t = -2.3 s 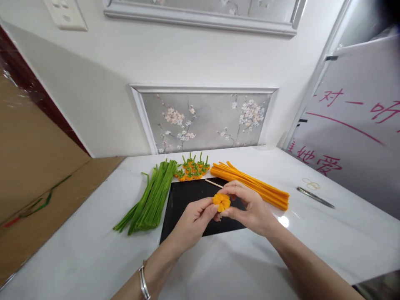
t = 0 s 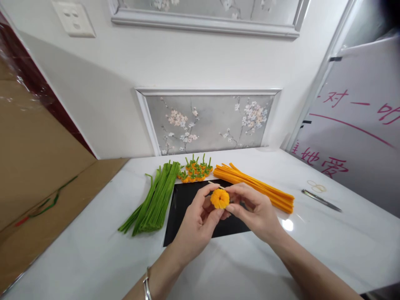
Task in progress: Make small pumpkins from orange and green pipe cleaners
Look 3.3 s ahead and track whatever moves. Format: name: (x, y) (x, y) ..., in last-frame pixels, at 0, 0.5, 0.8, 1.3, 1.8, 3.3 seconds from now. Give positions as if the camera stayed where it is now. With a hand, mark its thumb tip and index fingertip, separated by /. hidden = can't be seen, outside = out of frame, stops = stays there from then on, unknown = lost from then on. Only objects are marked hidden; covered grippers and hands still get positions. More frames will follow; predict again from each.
orange pipe cleaner pumpkin: (219, 199) (212, 198) (215, 201) (219, 179) (195, 191) (183, 171)
left hand: (225, 209)/(220, 189) (219, 204)/(206, 177) (219, 206)/(211, 181) (215, 210)/(213, 194) (192, 186)/(194, 184) (203, 197)/(205, 198)
right hand: (227, 206)/(225, 191) (223, 207)/(215, 206) (220, 207)/(217, 218) (228, 174)/(227, 178) (205, 184)/(202, 190) (183, 165)/(182, 168)

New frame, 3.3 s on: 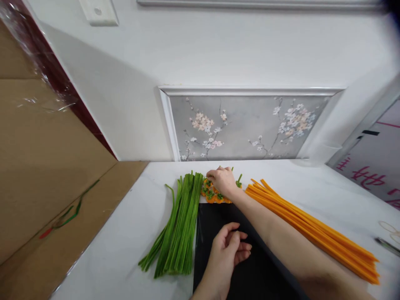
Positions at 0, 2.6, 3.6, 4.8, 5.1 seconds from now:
orange pipe cleaner: hidden hidden hidden (292, 194) (300, 198)
orange pipe cleaner: hidden hidden hidden (294, 196) (302, 199)
left hand: (242, 229)/(240, 226) (245, 232)/(248, 229) (248, 234)/(250, 231) (250, 235)/(251, 233) (252, 237)/(251, 235)

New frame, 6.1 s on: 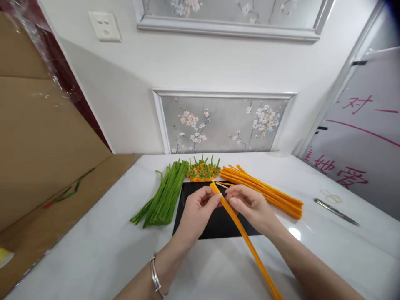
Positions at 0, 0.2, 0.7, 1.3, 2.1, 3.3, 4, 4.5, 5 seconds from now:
orange pipe cleaner: (240, 228) (243, 238) (214, 245) (203, 249) (207, 249) (192, 247) (184, 258) (178, 260) (188, 242)
orange pipe cleaner: (242, 229) (245, 238) (254, 242) (257, 233) (271, 252) (275, 253) (278, 258) (273, 253) (274, 250)
left hand: (221, 193)/(220, 198) (226, 196)/(223, 205) (224, 193)/(221, 198) (226, 196)/(227, 200) (226, 195)/(226, 205) (228, 199)/(227, 194) (221, 200)/(227, 181) (219, 198)/(226, 198) (222, 200)/(222, 202)

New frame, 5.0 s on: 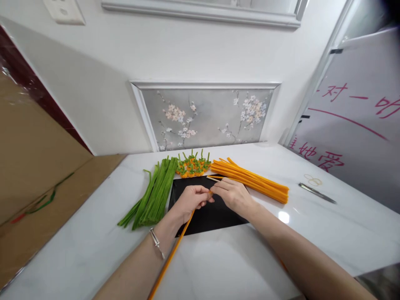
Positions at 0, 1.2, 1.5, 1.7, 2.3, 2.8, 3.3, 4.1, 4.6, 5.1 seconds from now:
orange pipe cleaner: (179, 242) (180, 242) (185, 233) (188, 233) (185, 245) (183, 243) (184, 234) (177, 242) (182, 234) (172, 245)
orange pipe cleaner: (262, 238) (263, 236) (266, 235) (266, 234) (272, 247) (270, 246) (264, 238) (258, 225) (260, 202) (263, 205)
left hand: (212, 196)/(212, 197) (215, 193)/(214, 201) (212, 199)/(218, 203) (214, 200)/(219, 205) (213, 196)/(210, 201) (215, 193)/(215, 202) (206, 199)/(214, 200) (211, 196)/(212, 203) stops
right hand: (215, 190)/(211, 193) (218, 190)/(214, 195) (223, 191)/(219, 198) (222, 192)/(222, 201) (220, 191)/(214, 195) (220, 190)/(217, 196) (219, 196)/(222, 200) (218, 193)/(213, 197) (218, 192)/(218, 199) (217, 193)/(209, 188)

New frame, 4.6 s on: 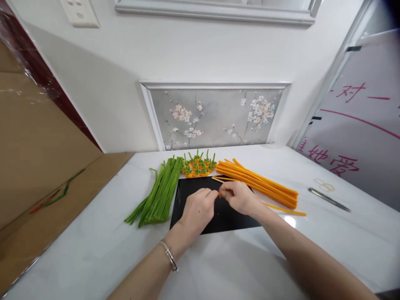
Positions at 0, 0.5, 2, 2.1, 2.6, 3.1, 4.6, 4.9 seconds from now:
wooden stick: (219, 181) (219, 181) (219, 181) (219, 181) (219, 181) (219, 181) (234, 184) (227, 184)
orange pipe cleaner: (188, 233) (177, 244) (184, 230) (184, 230) (179, 240) (213, 189) (247, 169) (249, 171)
orange pipe cleaner: (267, 206) (270, 208) (270, 205) (272, 208) (271, 203) (305, 217) (315, 220) (339, 225)
left hand: (213, 197)/(218, 204) (214, 194)/(216, 204) (213, 193)/(218, 196) (213, 193)/(219, 195) (215, 198)/(218, 201) (208, 195)/(207, 198) (222, 182)/(224, 185) (219, 184)/(221, 187)
right hand: (224, 193)/(223, 200) (223, 194)/(215, 189) (224, 191)/(219, 195) (224, 190)/(220, 194) (221, 196)/(218, 195) (243, 180)/(242, 184) (240, 174)/(232, 171) (237, 177)/(231, 178)

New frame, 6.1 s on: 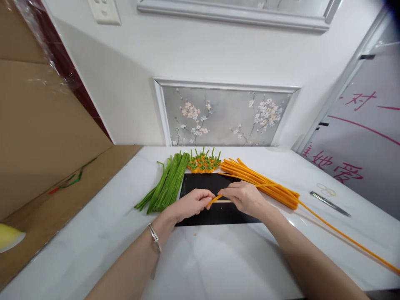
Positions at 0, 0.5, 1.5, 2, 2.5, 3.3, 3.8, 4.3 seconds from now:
wooden stick: (220, 202) (225, 202) (240, 204) (228, 179) (227, 180) (233, 202) (241, 194) (226, 188)
orange pipe cleaner: (241, 187) (246, 186) (252, 187) (246, 198) (243, 198) (248, 185) (249, 194) (244, 196)
orange pipe cleaner: (330, 225) (339, 233) (346, 229) (325, 205) (308, 197) (305, 190) (307, 191) (284, 189)
left hand: (217, 198)/(216, 204) (218, 204)/(217, 208) (222, 201)/(220, 211) (214, 188)/(217, 189) (213, 188)/(216, 191) (218, 202)/(222, 206) (218, 197)/(226, 196) (213, 192)/(217, 194)
right hand: (226, 192)/(220, 195) (229, 191)/(221, 194) (233, 191)/(229, 194) (221, 197)/(222, 205) (223, 201)/(226, 205) (229, 188)/(226, 190) (226, 199)/(227, 204) (225, 198)/(232, 204)

